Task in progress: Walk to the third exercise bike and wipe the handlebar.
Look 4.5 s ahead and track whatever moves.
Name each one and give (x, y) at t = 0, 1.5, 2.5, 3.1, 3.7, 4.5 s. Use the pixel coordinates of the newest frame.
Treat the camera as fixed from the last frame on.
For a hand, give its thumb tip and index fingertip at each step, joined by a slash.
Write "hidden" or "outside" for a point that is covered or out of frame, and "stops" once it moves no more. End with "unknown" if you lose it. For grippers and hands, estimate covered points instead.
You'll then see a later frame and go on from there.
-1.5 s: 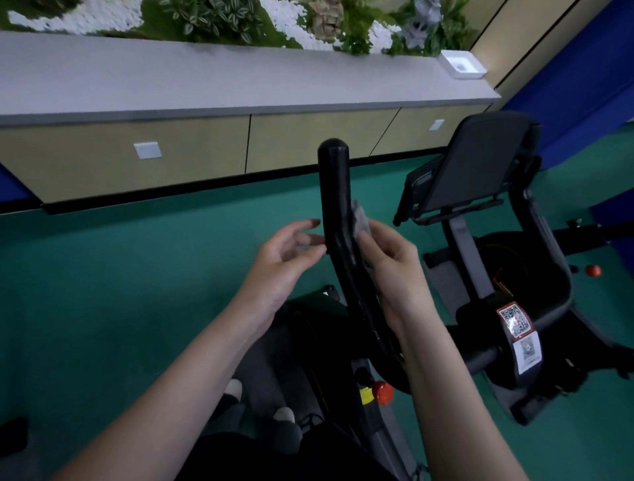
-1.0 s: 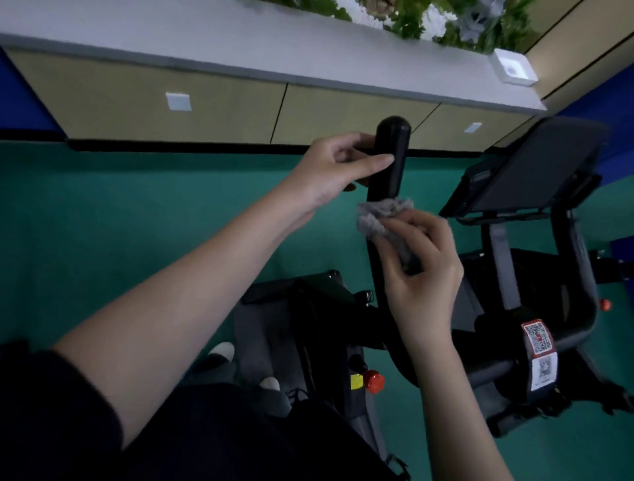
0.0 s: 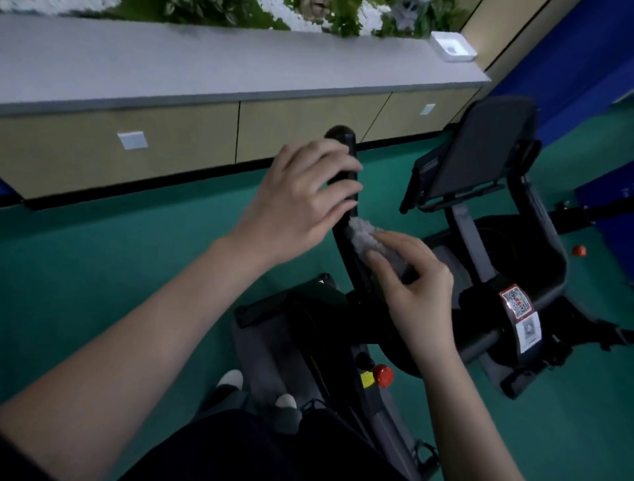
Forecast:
gray cleaning cloth: (371, 241) (377, 263) (410, 310) (374, 301) (363, 289) (413, 322)
left hand: (353, 193)/(352, 181) (372, 221)/(364, 219) (369, 226)/(355, 224) (354, 220)/(363, 220) (351, 217)/(359, 222) (383, 285)/(380, 272)
right hand: (371, 254)/(370, 239) (380, 282)/(376, 263) (398, 334)/(411, 311) (362, 297)/(385, 302) (349, 282)/(369, 286) (416, 331)/(423, 320)

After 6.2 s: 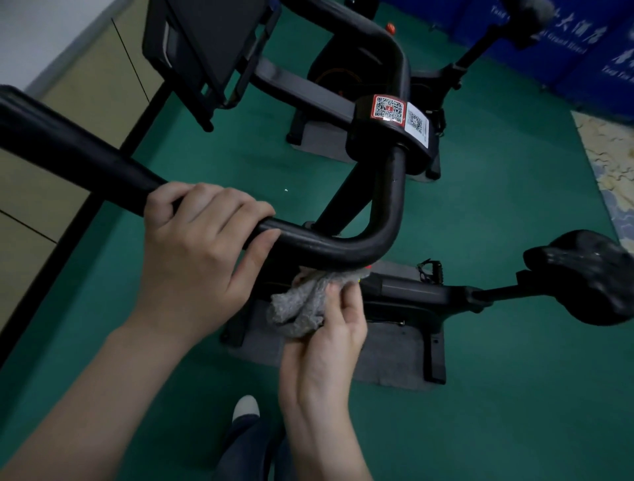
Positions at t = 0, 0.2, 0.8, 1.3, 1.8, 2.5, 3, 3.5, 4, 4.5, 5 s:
gray cleaning cloth: (309, 298) (306, 299) (321, 304) (398, 257) (396, 218) (406, 168) (374, 166) (363, 187) (364, 207) (374, 160) (420, 165)
left hand: (269, 213)/(262, 205) (271, 215)/(262, 205) (275, 213)/(265, 203) (325, 219)/(312, 229) (323, 218)/(311, 227) (323, 218)/(314, 228) (323, 220)/(314, 229) (322, 219)/(313, 233) (323, 218)/(314, 231) (328, 220)/(318, 234) (352, 217)/(333, 228)
right hand: (320, 284)/(325, 259) (312, 284)/(316, 260) (331, 279)/(332, 261) (397, 259)/(415, 242) (400, 242)/(403, 217) (415, 188)/(413, 164) (394, 166)/(376, 160) (366, 186)/(356, 175) (359, 216)/(349, 212) (388, 162)/(383, 160) (426, 168)/(420, 157)

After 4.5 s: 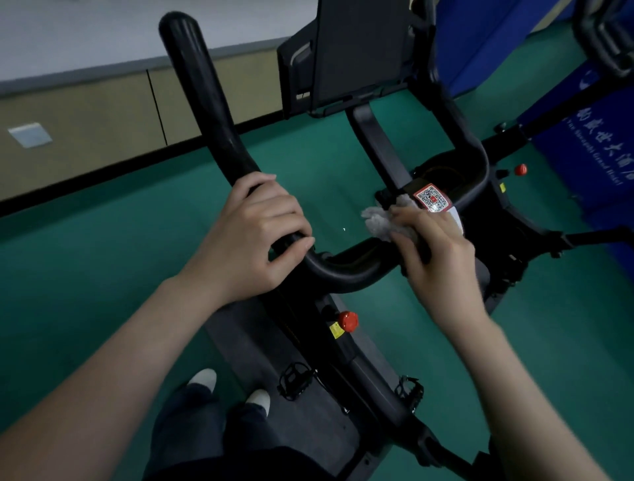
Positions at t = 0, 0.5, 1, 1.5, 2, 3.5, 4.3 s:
gray cleaning cloth: (388, 222) (417, 249) (316, 245) outside hidden hidden hidden
left hand: (313, 229)/(302, 238) (327, 236)/(312, 238) (216, 313)/(202, 296) outside outside unknown
right hand: (398, 231)/(396, 227) (421, 255)/(421, 243) (319, 249)/(319, 233) outside unknown

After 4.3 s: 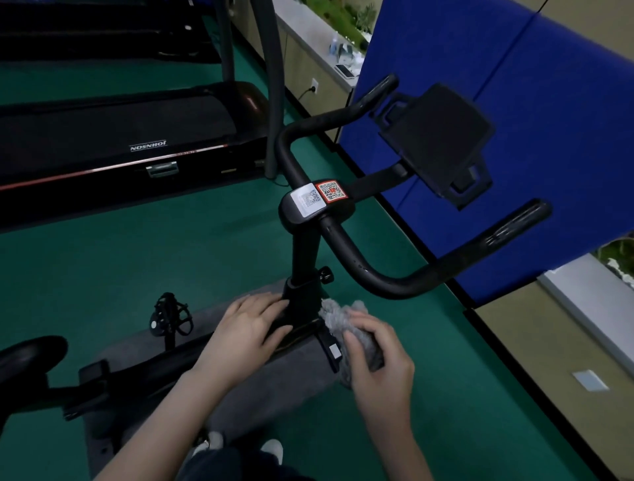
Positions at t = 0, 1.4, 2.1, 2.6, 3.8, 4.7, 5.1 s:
gray cleaning cloth: (350, 332) (334, 216) (354, 257) (367, 245) (308, 260) (332, 290) (325, 285)
left hand: (291, 326)/(288, 298) (312, 205)/(326, 190) (314, 207)/(325, 192) (331, 229)/(334, 217) (321, 211)/(337, 215) stops
right hand: (346, 334)/(345, 323) (328, 226)/(330, 217) (365, 229)/(359, 240) (367, 249)/(364, 251) (322, 254)/(330, 249) (343, 282)/(350, 277) (341, 282)/(348, 279)

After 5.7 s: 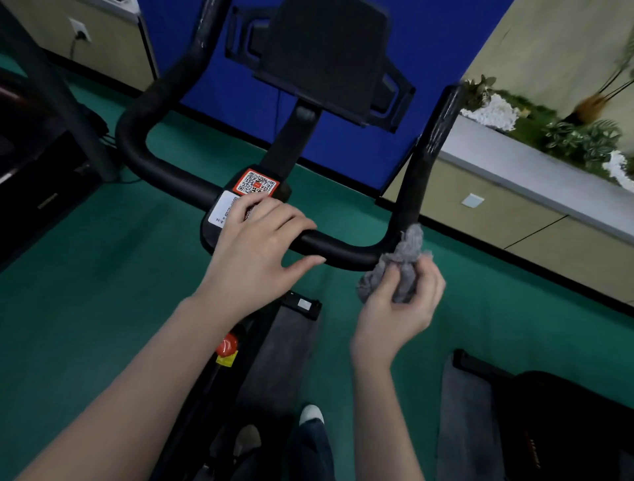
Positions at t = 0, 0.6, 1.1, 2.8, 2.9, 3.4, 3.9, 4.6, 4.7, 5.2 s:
gray cleaning cloth: (397, 266) (348, 238) (369, 235) (395, 258) (389, 257) (403, 247) (400, 242) (381, 212) (380, 219) (410, 207)
left hand: (324, 253)/(309, 226) (323, 252)/(307, 226) (362, 258)/(335, 240) (370, 263)/(343, 247) (374, 265)/(345, 245) (392, 253)/(368, 246) (397, 244)/(376, 242) (408, 244)/(387, 239) stops
right hand: (392, 268)/(407, 252) (345, 227)/(336, 235) (373, 236)/(362, 233) (404, 248)/(401, 234) (395, 245)/(383, 231) (420, 233)/(402, 231) (415, 225)/(403, 218) (385, 214)/(382, 216) (383, 221)/(383, 224) (371, 219)/(388, 224)

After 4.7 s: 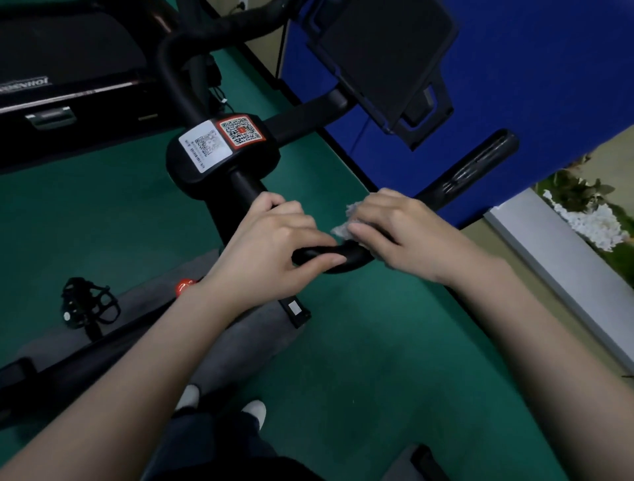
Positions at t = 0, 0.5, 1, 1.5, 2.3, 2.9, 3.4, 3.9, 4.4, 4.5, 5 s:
gray cleaning cloth: (349, 223) (391, 230) (374, 199) (414, 226) (369, 261) (406, 233) (426, 199) (401, 190) (418, 176) (414, 181) (431, 158)
left hand: (350, 253)/(343, 245) (348, 250)/(339, 246) (345, 248)/(331, 250) (346, 244)/(328, 245) (370, 235)/(350, 239) (411, 221)/(394, 203) (406, 230)/(389, 208) stops
right hand: (348, 224)/(353, 233) (346, 223)/(361, 237) (379, 200)/(378, 211) (400, 236)/(435, 221) (385, 242)/(369, 228) (413, 221)/(403, 212) (418, 217)/(426, 194) (414, 195)/(410, 188) (424, 173)/(425, 173) (418, 178)/(420, 177) (435, 159)/(440, 159)

